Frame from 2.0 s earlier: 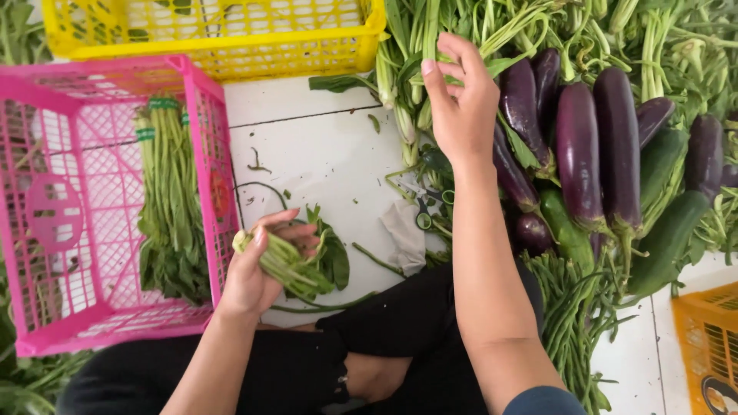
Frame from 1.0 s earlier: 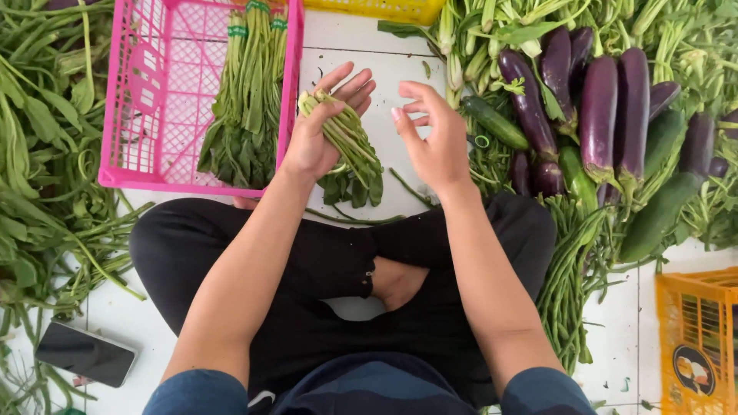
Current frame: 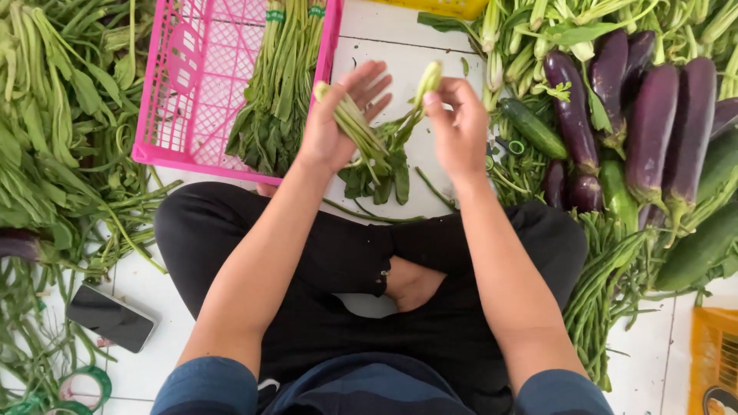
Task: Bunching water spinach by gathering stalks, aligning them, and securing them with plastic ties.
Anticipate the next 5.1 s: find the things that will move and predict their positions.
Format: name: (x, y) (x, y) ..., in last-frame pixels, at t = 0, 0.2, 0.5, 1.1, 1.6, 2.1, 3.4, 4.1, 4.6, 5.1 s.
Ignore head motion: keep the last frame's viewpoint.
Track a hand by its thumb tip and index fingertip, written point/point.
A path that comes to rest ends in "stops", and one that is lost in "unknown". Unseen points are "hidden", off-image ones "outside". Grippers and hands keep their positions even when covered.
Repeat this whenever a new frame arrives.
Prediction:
bunch of water spinach: (362, 141) (339, 126) (336, 123) (338, 124) (341, 122) (346, 123) (340, 124) (346, 127) stops
leafy water spinach stalk: (411, 120) (454, 111) (465, 127) (418, 119) (411, 125) (395, 92) stops
thin water spinach stalk: hidden hidden hidden hidden hidden hidden (418, 110) (400, 125) (400, 119) (399, 71)
left hand: (349, 78)/(372, 60) (306, 65)/(336, 40) (312, 68)/(332, 42) (329, 79)/(343, 52) (339, 79)/(354, 55) (340, 104)/(353, 43) (337, 92)/(350, 45) (340, 78)/(352, 50) (341, 80)/(355, 52) (339, 65)/(355, 43)
right hand: (425, 98)/(429, 91) (482, 79)/(481, 79) (478, 99)/(477, 98) (426, 90)/(435, 73) (419, 109)/(425, 80) (423, 53)/(425, 36) (416, 75)/(425, 63) (400, 106)/(404, 87) (403, 135)/(399, 111) (347, 111)/(352, 97)

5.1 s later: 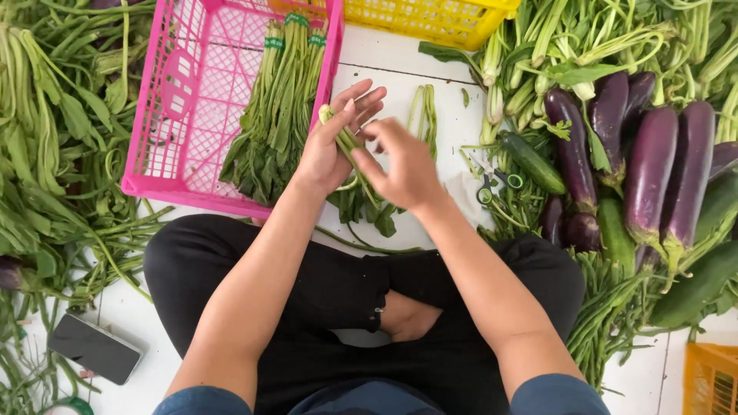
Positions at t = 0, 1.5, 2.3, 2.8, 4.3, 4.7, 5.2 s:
bunch of water spinach: (359, 165) (431, 138) (396, 156) (388, 153) (391, 173) stops
roll of green tape: hidden (355, 167) (342, 142) (358, 140) (374, 176) (378, 167) (379, 161)
left hand: (352, 104)/(368, 80) (360, 191)/(358, 183) (351, 160)/(340, 153) (362, 160)/(356, 143) (379, 216)/(376, 205) (385, 195)/(382, 184) (385, 192)/(382, 181)
right hand: (358, 148)/(363, 134) (429, 113)/(438, 89) (410, 113)/(418, 97) (395, 140)/(402, 110) (382, 201)/(395, 182) (397, 175)/(401, 172) (399, 165)/(401, 168)

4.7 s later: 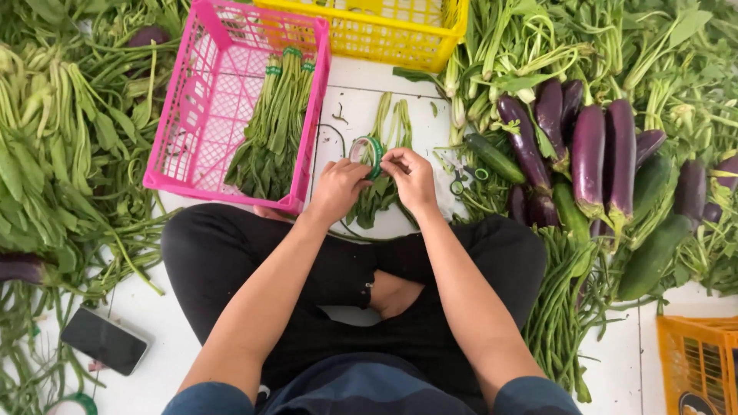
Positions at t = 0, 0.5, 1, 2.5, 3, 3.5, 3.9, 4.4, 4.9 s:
roll of green tape: (367, 157) (367, 154) (371, 156) (360, 175) (381, 174) (387, 186) (378, 190) (377, 193) (373, 198)
left hand: (373, 179)/(370, 172) (373, 178)/(370, 171) (376, 172)/(371, 166) (375, 172)/(364, 175) (389, 176)/(378, 187) (396, 200)/(400, 174) (389, 196)/(394, 168) stops
right hand: (382, 160)/(384, 157) (383, 155)/(385, 159) (392, 156)/(390, 158) (408, 160)/(415, 158) (412, 154)/(419, 151) (403, 152)/(411, 150) (465, 146)/(474, 129) (456, 176)/(460, 167) (455, 179)/(457, 168)

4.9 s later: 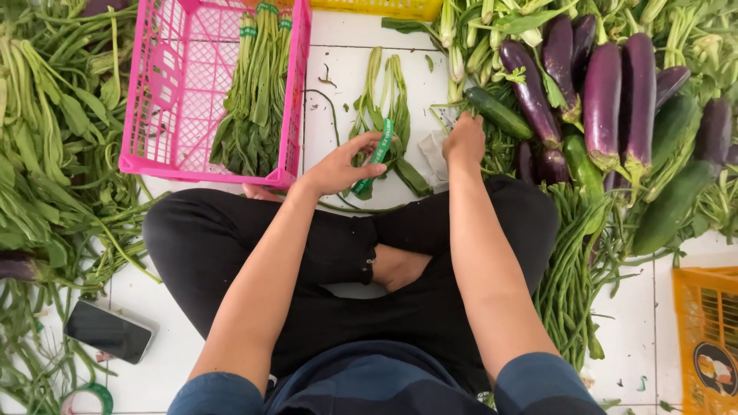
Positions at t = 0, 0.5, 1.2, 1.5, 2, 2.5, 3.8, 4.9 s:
black and green scissors: (452, 127) (461, 132) (407, 170) (406, 170) (429, 172) (467, 140) (477, 132) (477, 132)
strip of green tape: hidden hidden hidden (384, 136) (376, 136) (378, 136) (391, 127) (406, 117)
left hand: (389, 167)/(387, 137) (389, 172)/(378, 131) (387, 170)/(382, 135) (387, 172)/(383, 137) (383, 171)/(379, 130) (382, 172)/(377, 132) (387, 175)/(387, 133) (388, 184)/(391, 144)
right hand: (460, 137)/(463, 124) (467, 147)/(464, 144) (409, 197)/(412, 169) (408, 193)/(406, 169) (427, 189)/(423, 168) (470, 138)/(470, 139) (399, 104)/(398, 107) (418, 97)/(415, 94)

